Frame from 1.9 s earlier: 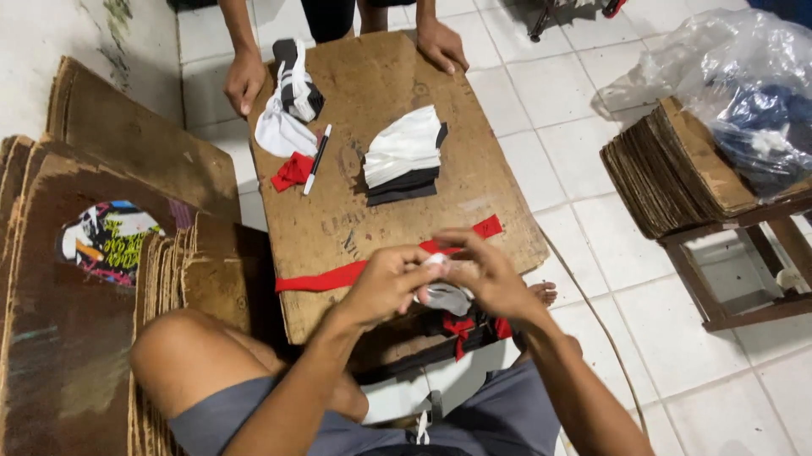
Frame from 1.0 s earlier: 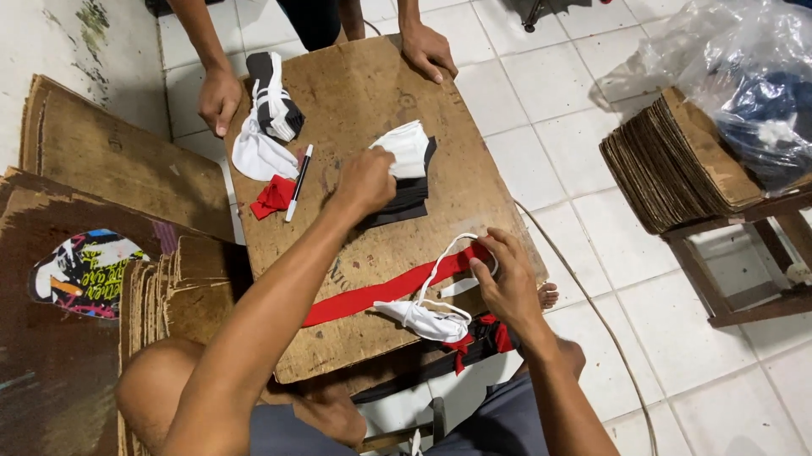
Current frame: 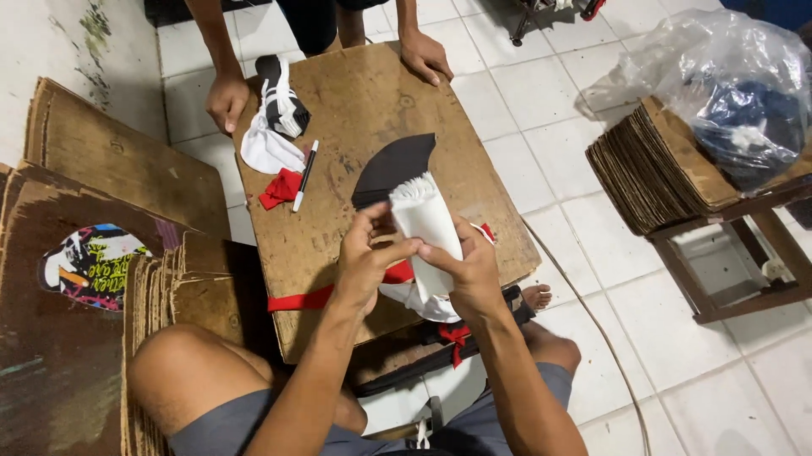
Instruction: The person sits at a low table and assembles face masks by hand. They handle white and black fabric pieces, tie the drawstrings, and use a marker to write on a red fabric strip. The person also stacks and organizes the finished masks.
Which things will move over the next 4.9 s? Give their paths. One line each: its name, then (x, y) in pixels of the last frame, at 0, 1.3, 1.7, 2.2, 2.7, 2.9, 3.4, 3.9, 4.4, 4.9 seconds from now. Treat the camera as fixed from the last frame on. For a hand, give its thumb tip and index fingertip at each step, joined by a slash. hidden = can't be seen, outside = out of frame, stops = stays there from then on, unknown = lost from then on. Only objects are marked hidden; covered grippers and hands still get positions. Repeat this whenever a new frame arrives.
stack of white fabric pieces: (425, 228) (309, 309) (397, 329) (366, 324) (311, 322) (328, 324) (411, 239) (414, 226) (415, 226) (423, 223)
white fabric tie strip: (425, 303) (413, 266) (453, 256) (439, 286) (415, 208) (426, 268) (442, 199) (420, 257) (392, 268) (409, 231)
left hand: (424, 245)/(402, 213) (305, 288)/(338, 265) (413, 335)/(434, 282) (364, 321)/(392, 245) (334, 317)/(351, 251) (342, 305)/(366, 199) (422, 227)/(413, 217) (414, 224)/(417, 238) (412, 247)/(410, 254) (413, 233)/(410, 224)
right hand: (420, 252)/(431, 215) (430, 264)/(419, 260) (445, 245)/(426, 236) (438, 236)/(439, 237) (503, 158)/(495, 182) (434, 215)/(435, 242) (457, 185)/(460, 204) (412, 240)/(418, 260) (401, 266)/(404, 275) (413, 256)/(412, 246)

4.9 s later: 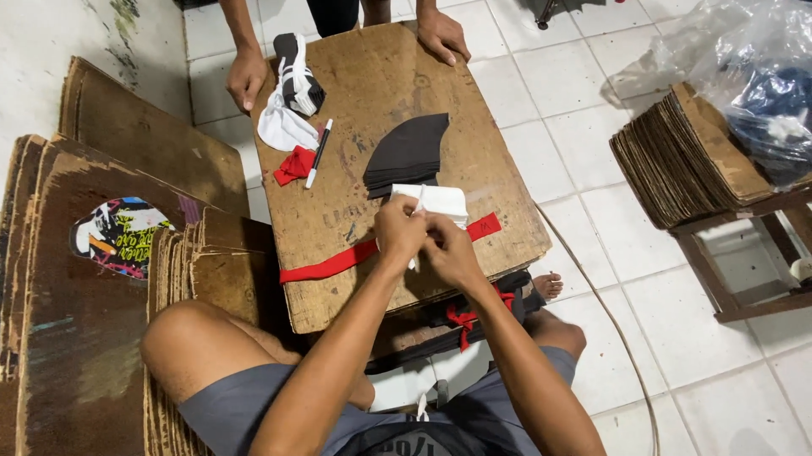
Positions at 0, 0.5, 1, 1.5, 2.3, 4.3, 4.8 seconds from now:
white fabric tie strip: (419, 213) (416, 240) (417, 210) (378, 245) (408, 243) hidden hidden
left hand: (422, 215)/(420, 206) (423, 217)/(418, 203) (407, 210)/(406, 210) (417, 220)/(410, 219) (413, 215)/(411, 192) outside outside
right hand: (422, 238)/(421, 228) (432, 214)/(439, 203) (467, 225)/(467, 230) (409, 234)/(410, 236) (426, 220)/(423, 211) unknown

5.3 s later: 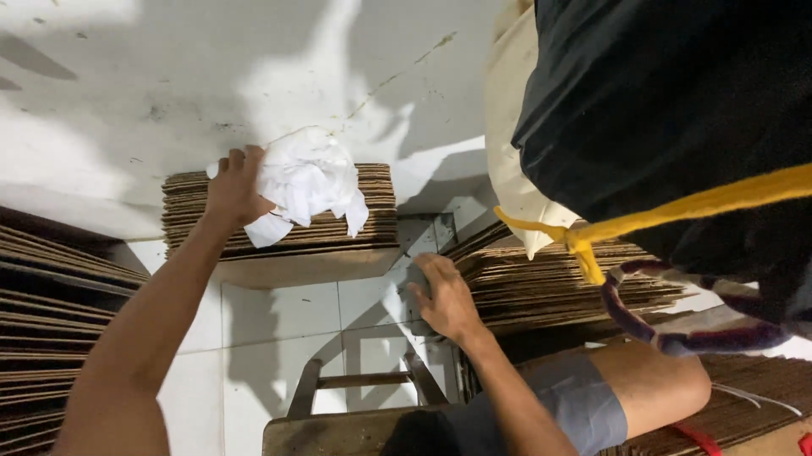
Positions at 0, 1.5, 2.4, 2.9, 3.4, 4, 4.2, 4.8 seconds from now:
bunch of white fabric bundles: (304, 177) (589, 354) outside outside stops
rolled white fabric bundle: hidden (379, 212) (379, 212) (379, 212) (329, 201) outside outside outside
left hand: (275, 209)/(264, 156) (485, 351)/(496, 352) outside (578, 346)/(587, 339) (319, 216)/(307, 187) outside outside outside
right hand: (411, 285)/(415, 258) outside/(692, 450) outside outside outside outside outside outside

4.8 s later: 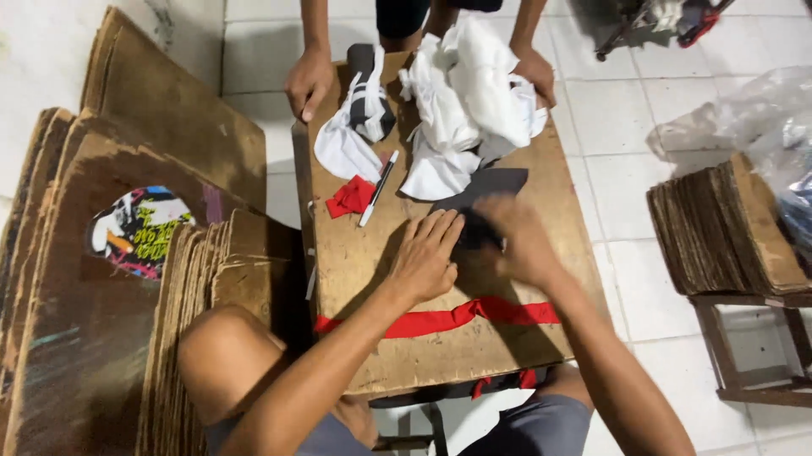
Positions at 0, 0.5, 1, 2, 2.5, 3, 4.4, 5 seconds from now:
stack of black fabric pieces: (480, 209) (492, 250) (480, 229) (310, 399) (437, 374) (469, 307) (484, 294) (481, 299)
red fabric strip: (447, 318) (447, 318) (447, 318) (449, 316) outside (522, 301) (479, 308) (479, 315)
left hand: (453, 260)/(462, 217) (471, 264)/(471, 254) (458, 241)/(460, 246) (289, 367)/(341, 356) (440, 372)/(457, 315) (488, 309)/(469, 300) (482, 302)/(475, 273) (472, 294)/(470, 272)
right hand: (493, 251)/(482, 195) (510, 267)/(521, 242) (477, 244)/(504, 235) (407, 330)/(405, 326) (481, 382)/(484, 359) (534, 299)/(542, 314) (488, 311)/(496, 291) (504, 332)/(496, 314)

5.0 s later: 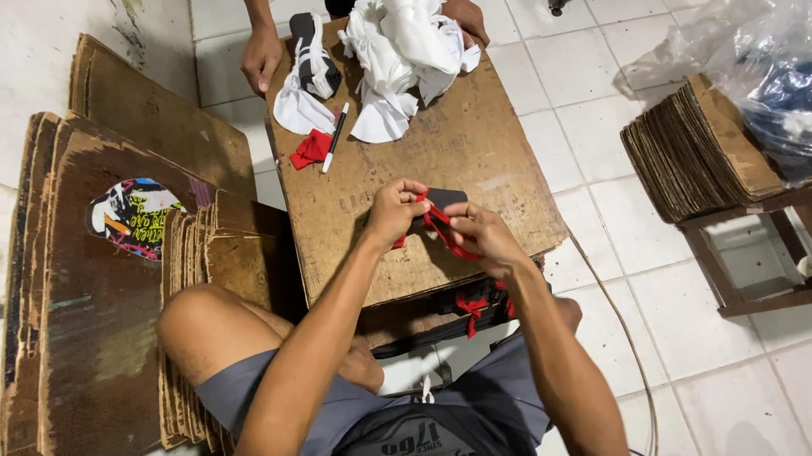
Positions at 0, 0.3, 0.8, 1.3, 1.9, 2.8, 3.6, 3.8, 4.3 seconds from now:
stack of black fabric pieces: (434, 205) (426, 217) (433, 214) (438, 210) (422, 223) (517, 286) (541, 213) (532, 204) hidden
red fabric strip: (434, 218) (430, 217) (420, 224) (428, 205) (436, 211) (501, 295) (534, 220) (530, 218) hidden
left hand: (430, 208)/(426, 190) (410, 214)/(410, 205) (424, 218)/(423, 224) (427, 210)/(423, 197) (422, 208)/(419, 197) (412, 251)/(405, 234) (412, 255)/(405, 244) (412, 252)/(405, 243) (344, 167)/(332, 154)
right hand: (454, 225)/(448, 214) (491, 235)/(485, 240) (420, 236)/(422, 236) (433, 226)/(431, 212) (443, 238)/(444, 194) (504, 289)/(507, 288) (543, 230)/(539, 227) (538, 228)/(531, 225) (580, 203)/(595, 192)

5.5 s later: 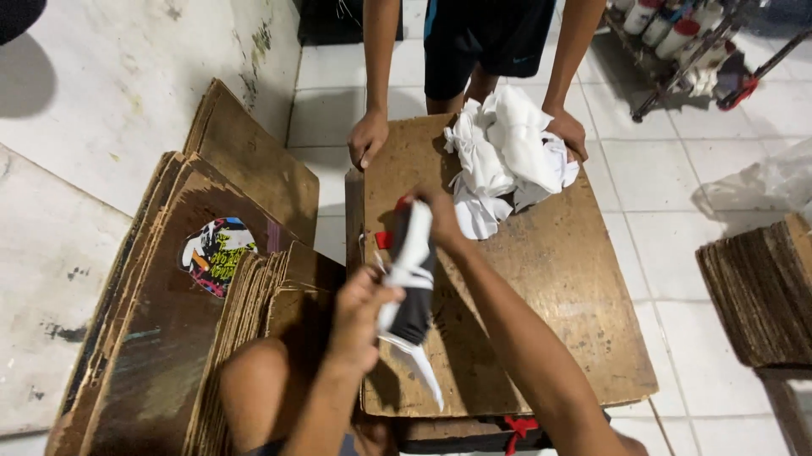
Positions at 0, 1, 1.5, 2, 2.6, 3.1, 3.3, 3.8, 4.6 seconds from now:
red fabric strip: (391, 225) (658, 346) (640, 315) (739, 319) (526, 397) (488, 360) (460, 339) (468, 359) (480, 313)
black fabric bundle with white tie: (409, 272) (436, 328) (436, 328) (436, 328) (436, 328) (436, 328) (436, 328) (436, 328) (427, 262)
left hand: (411, 287)/(403, 265) (429, 414)/(442, 392) (376, 371)/(384, 337) (521, 409)/(534, 397) (533, 385)/(545, 352) (398, 316)/(411, 290) (315, 291)/(324, 275) (361, 380)/(346, 406) (475, 301)/(473, 251)
right hand: (413, 196)/(417, 192) outside outside outside (520, 429)/(566, 391) (604, 393)/(599, 385) (655, 363)/(652, 360) (580, 330)/(576, 320) (581, 324)/(581, 339)

